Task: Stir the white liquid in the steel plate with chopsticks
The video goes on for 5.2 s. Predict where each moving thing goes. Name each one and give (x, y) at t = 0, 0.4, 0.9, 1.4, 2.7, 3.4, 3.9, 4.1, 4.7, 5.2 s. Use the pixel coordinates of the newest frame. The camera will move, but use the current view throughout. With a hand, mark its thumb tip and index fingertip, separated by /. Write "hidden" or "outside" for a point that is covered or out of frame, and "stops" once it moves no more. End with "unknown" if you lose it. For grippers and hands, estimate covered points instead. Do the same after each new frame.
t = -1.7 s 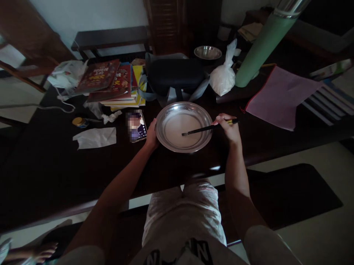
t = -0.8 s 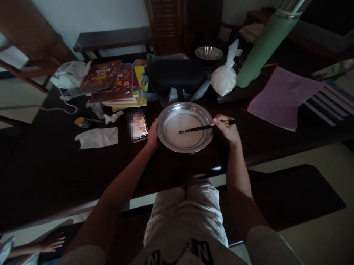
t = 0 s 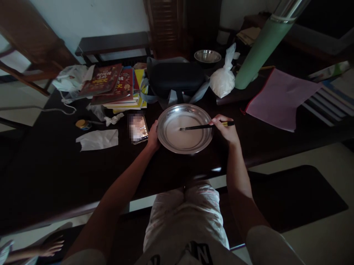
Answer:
black chopsticks with gold bands: (207, 127) (208, 126) (213, 125) (213, 129) (209, 125) (207, 126) (214, 126) (207, 129) (214, 128) (208, 129)
right hand: (212, 119)/(211, 126) (213, 119)/(212, 126) (219, 116)/(216, 125) (218, 117)/(216, 126) (215, 118)/(214, 126) (214, 119)/(212, 126) (219, 115)/(217, 125) (214, 120)/(212, 128) (219, 116)/(217, 126) (214, 120)/(213, 128)

